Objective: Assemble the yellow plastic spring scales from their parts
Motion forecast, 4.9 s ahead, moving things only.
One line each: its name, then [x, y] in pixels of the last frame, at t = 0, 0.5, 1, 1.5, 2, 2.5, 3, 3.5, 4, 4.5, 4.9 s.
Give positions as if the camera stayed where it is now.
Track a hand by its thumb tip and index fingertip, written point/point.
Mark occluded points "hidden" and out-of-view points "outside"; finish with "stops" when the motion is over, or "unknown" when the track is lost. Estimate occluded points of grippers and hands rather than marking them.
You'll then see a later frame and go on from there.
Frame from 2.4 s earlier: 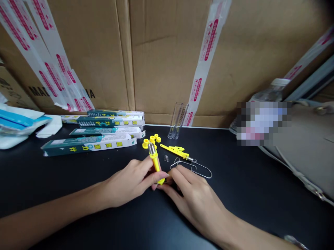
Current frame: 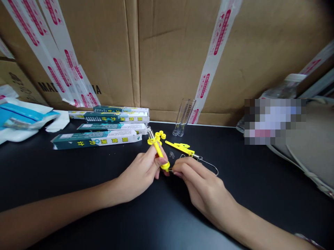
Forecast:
yellow plastic rod with metal spring: [159, 150] [162, 150] [166, 153] [177, 170] [165, 152] [161, 179] [155, 181] [171, 194] [186, 164] [192, 171] [192, 174]
metal wire hook: [171, 170] [168, 177] [166, 182] [171, 198] [169, 178] [173, 174] [177, 169] [180, 165] [177, 166] [175, 165] [174, 169]
left hand: [166, 154]/[165, 165] [170, 156]/[165, 166] [170, 162]/[165, 170] [179, 180]/[170, 186] [174, 161]/[167, 169] [182, 185]/[175, 180] [168, 169]/[168, 178] [169, 176]/[178, 179] [179, 172]/[173, 179] [176, 165]/[174, 172] [172, 171]/[166, 177]
right hand: [185, 173]/[172, 177] [177, 179]/[171, 184] [169, 183]/[167, 190] [171, 209]/[173, 205] [173, 183]/[184, 174] [177, 160]/[171, 161] [175, 180]/[172, 157] [169, 181]/[168, 161] [182, 166]/[179, 148] [181, 172]/[177, 158] [182, 173]/[176, 161]

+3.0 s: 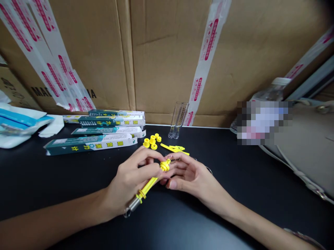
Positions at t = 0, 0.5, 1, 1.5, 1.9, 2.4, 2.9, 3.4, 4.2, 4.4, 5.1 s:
yellow plastic rod with metal spring: [149, 185] [165, 199] [179, 168] [185, 175] [185, 178] [176, 175] [181, 178] [181, 180] [181, 178] [181, 178] [183, 183]
left hand: [161, 173]/[162, 183] [163, 180]/[172, 183] [172, 176]/[167, 183] [169, 168]/[168, 175] [167, 174]/[161, 181] [166, 177]/[154, 193] [165, 171]/[157, 190] [165, 174]/[158, 193] [164, 174]/[158, 197] [163, 174]/[158, 196] [164, 172]/[160, 193]
right hand: [168, 184]/[166, 161] [161, 185]/[162, 164] [176, 170]/[172, 152] [175, 176]/[171, 162] [175, 177]/[170, 165] [168, 177]/[165, 167] [170, 177]/[167, 168] [170, 178]/[170, 166] [171, 180]/[180, 180] [171, 180]/[179, 178] [163, 185]/[171, 169]

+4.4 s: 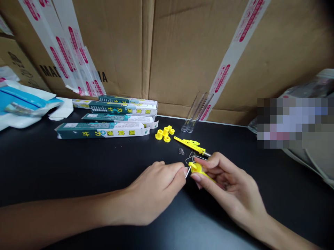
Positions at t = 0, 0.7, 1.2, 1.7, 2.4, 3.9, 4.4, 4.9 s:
yellow plastic rod with metal spring: [204, 174] [206, 179] [209, 183] [211, 181] [206, 176] [199, 176] [201, 172] [202, 181]
metal wire hook: [188, 172] [188, 170] [189, 173] [191, 174] [187, 170] [189, 178] [192, 178] [197, 190]
left hand: [183, 168]/[177, 191] [184, 166]/[179, 188] [184, 168]/[178, 191] [188, 168]/[181, 192] [186, 166]/[182, 186] [186, 175]/[190, 191] [191, 168]/[187, 195] [198, 186]/[194, 198]
right hand: [192, 176]/[201, 174] [183, 179]/[190, 163] [192, 175]/[197, 150] [187, 183]/[205, 167] [184, 180]/[187, 172] [184, 190]/[196, 191] [185, 187]/[198, 187] [186, 195]/[197, 197]

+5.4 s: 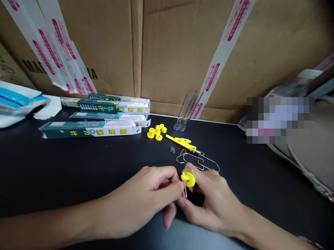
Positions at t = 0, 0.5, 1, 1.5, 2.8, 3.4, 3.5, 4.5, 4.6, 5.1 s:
yellow plastic rod with metal spring: [190, 180] [189, 179] [186, 180] [185, 178] [184, 184] [181, 184] [182, 184] [181, 185] [181, 184] [193, 167]
metal wire hook: [185, 186] [184, 181] [181, 181] [180, 178] [183, 188] [181, 188] [181, 188] [173, 177] [172, 174] [167, 156]
left hand: [183, 186]/[176, 203] [184, 185]/[177, 200] [182, 186]/[175, 205] [182, 178]/[176, 197] [194, 192]/[190, 179] [189, 185]/[180, 178] [190, 187]/[182, 177] [176, 161]/[185, 172] [176, 160]/[183, 170] [169, 156]/[162, 159]
right hand: [175, 194]/[186, 195] [173, 196]/[188, 195] [176, 198]/[185, 195] [173, 192]/[184, 192] [176, 201]/[185, 196] [177, 204]/[185, 198] [176, 203]/[185, 197] [176, 193]/[174, 189] [177, 189]/[175, 188] [182, 173]/[177, 156]

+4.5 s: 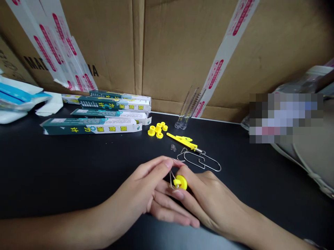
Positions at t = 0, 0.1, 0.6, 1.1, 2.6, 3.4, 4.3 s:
yellow plastic rod with metal spring: [181, 183] [181, 182] [194, 165] [184, 156] [168, 153] [163, 150] [156, 158]
metal wire hook: [173, 175] [172, 172] [167, 153] [153, 148] [141, 149] [135, 149] hidden
left hand: [176, 159]/[185, 170] [177, 158]/[183, 168] [170, 153]/[162, 156] [156, 147]/[154, 144] [155, 154]/[154, 148] [152, 157]/[145, 146] [159, 168]/[161, 151]
right hand: [176, 191]/[174, 187] [176, 187]/[174, 186] [182, 171]/[178, 154] [188, 159]/[187, 156] [186, 158]/[186, 155] [184, 155]/[181, 148] [171, 166]/[166, 160]

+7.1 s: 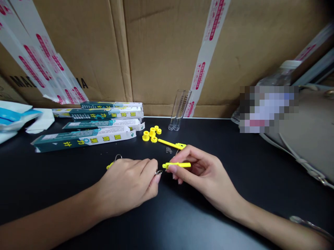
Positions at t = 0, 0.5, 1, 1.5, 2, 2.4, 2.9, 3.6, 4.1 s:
yellow plastic rod with metal spring: [133, 169] [137, 170] [138, 167] [146, 168] [146, 169] [138, 171] [138, 171] [143, 172] [144, 173]
metal wire hook: [118, 158] [113, 164] [108, 170] [109, 170] [107, 170] [104, 170] [103, 169] [110, 168] [109, 168]
short yellow plastic slider: [177, 165] [177, 165] [178, 164] [176, 168] [176, 170] [175, 170] [175, 172] [177, 165] [173, 167]
left hand: [155, 171]/[149, 180] [160, 167]/[155, 167] [160, 169]/[159, 166] [163, 173]/[158, 165] [160, 169]/[154, 173] [160, 169]/[151, 175] [159, 170]/[151, 176] [155, 175]/[158, 173] [159, 177]/[156, 175]
right hand: [168, 169]/[172, 168] [168, 167]/[174, 168] [171, 166]/[176, 168] [168, 168]/[177, 171] [166, 171]/[176, 173] [167, 173]/[176, 177] [165, 176]/[179, 180] [168, 168]/[175, 169] [170, 170]/[167, 170]

